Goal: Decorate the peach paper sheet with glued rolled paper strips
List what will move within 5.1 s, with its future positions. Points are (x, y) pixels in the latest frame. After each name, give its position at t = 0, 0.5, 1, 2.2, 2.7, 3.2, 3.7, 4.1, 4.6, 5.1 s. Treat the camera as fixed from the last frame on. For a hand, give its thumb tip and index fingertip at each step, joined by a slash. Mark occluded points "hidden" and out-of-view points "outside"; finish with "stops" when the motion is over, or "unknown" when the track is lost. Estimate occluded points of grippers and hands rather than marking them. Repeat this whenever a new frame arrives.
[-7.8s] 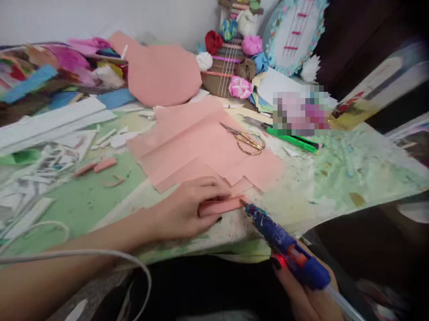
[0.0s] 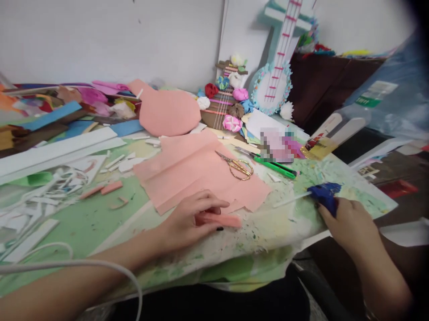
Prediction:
rolled peach paper strip: (220, 219) (225, 240) (205, 190) (188, 176) (183, 174) (188, 173) (188, 174) (187, 173) (188, 174) (183, 174)
gold-handled scissors: (235, 166) (235, 166) (235, 166) (237, 146) (219, 176) (215, 180) stops
left hand: (219, 222)/(231, 207) (226, 245)/(229, 245) (208, 195)/(213, 196) (191, 169)/(198, 183) (186, 171)/(198, 181) (190, 175)/(200, 183) (192, 177)/(203, 180) (191, 176)/(201, 180) stops
right hand: (316, 204)/(330, 202) (253, 237)/(232, 231) (251, 203)/(234, 206) (234, 152)/(235, 145) (207, 193)/(224, 183) (210, 197)/(220, 185) (214, 194)/(221, 187) (213, 192)/(222, 187) (207, 189)/(224, 187) (205, 198)/(223, 186)

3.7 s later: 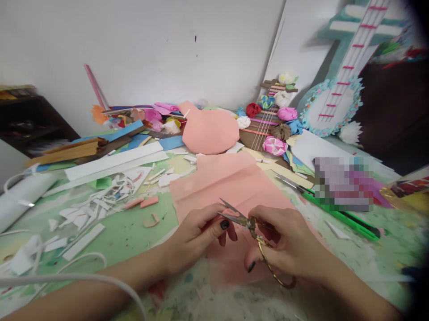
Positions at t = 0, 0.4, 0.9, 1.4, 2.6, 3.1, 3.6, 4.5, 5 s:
rolled peach paper strip: (225, 215) (224, 213) (224, 213) (219, 214) (219, 215) (224, 215) (222, 211) (222, 209) (220, 206)
gold-handled scissors: (255, 229) (255, 229) (255, 224) (255, 227) (255, 228) (258, 226) (256, 224) (258, 222) (258, 221)
left hand: (230, 222)/(242, 227) (229, 219)/(239, 225) (229, 217)/(236, 226) (228, 216)/(239, 226) (231, 219)/(237, 230) (228, 216)/(238, 226) (227, 214)/(238, 221) (227, 214)/(235, 223) (222, 208)/(227, 222)
right hand: (252, 244)/(264, 240) (251, 241)/(266, 240) (243, 235)/(266, 238) (241, 249)/(266, 238) (239, 251)/(263, 240) (243, 244)/(266, 237) (241, 240)/(258, 230) (243, 233)/(265, 230) (240, 235)/(259, 228)

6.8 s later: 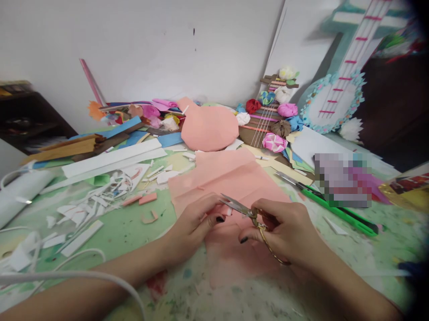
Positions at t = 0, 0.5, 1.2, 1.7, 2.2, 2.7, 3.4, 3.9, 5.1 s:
rolled peach paper strip: (223, 210) (223, 207) (216, 211) (216, 210) (220, 209) (214, 208) (224, 208) (235, 216) (223, 205)
gold-handled scissors: (255, 219) (259, 213) (251, 224) (252, 224) (259, 213) (260, 204) (265, 214) (266, 213) (252, 224)
left hand: (222, 211)/(225, 223) (223, 211)/(229, 211) (223, 215)/(232, 215) (223, 218)/(233, 218) (226, 218)/(229, 216) (218, 198)/(222, 196) (230, 212)/(226, 204) (236, 220)/(237, 228) (227, 205)/(232, 212)
right hand: (237, 231)/(257, 226) (242, 221)/(262, 222) (234, 238)/(258, 233) (233, 236)/(257, 232) (240, 222)/(259, 222) (248, 205)/(254, 200) (240, 217)/(255, 215) (247, 215)/(256, 211) (231, 232)/(254, 236)

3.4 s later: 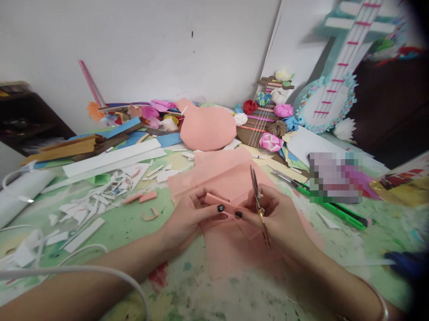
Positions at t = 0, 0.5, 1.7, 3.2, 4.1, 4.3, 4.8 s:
rolled peach paper strip: (222, 203) (232, 211) (221, 200) (221, 204) stops
gold-handled scissors: (260, 209) (261, 207) (248, 219) stops
left hand: (227, 206)/(224, 200) (234, 215)/(234, 222) (225, 200)/(230, 207) (225, 207)/(224, 205) (228, 209)/(235, 209) stops
right hand: (237, 211)/(251, 210) (243, 210)/(252, 206) (229, 226)/(250, 230) (235, 226)/(248, 223) (234, 224)/(248, 226) stops

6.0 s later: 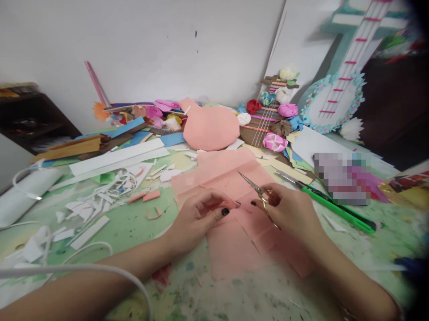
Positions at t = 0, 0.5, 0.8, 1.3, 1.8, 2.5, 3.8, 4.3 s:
rolled peach paper strip: (227, 204) (231, 213) (232, 214) (232, 215) (231, 215) (232, 217) (231, 215) (230, 221)
left hand: (231, 208)/(234, 207) (232, 216)/(224, 211) (230, 216)/(229, 215) (229, 221)/(234, 218) (226, 221)/(235, 221) (226, 221)/(235, 221) (228, 215)/(235, 218) (228, 219)/(234, 221)
right hand: (257, 200)/(260, 192) (244, 215)/(244, 214) (237, 218)/(239, 219) (240, 216)/(240, 219) (241, 218)/(238, 222) (236, 221)/(238, 223) (240, 215)/(236, 223) (238, 220)/(233, 226)

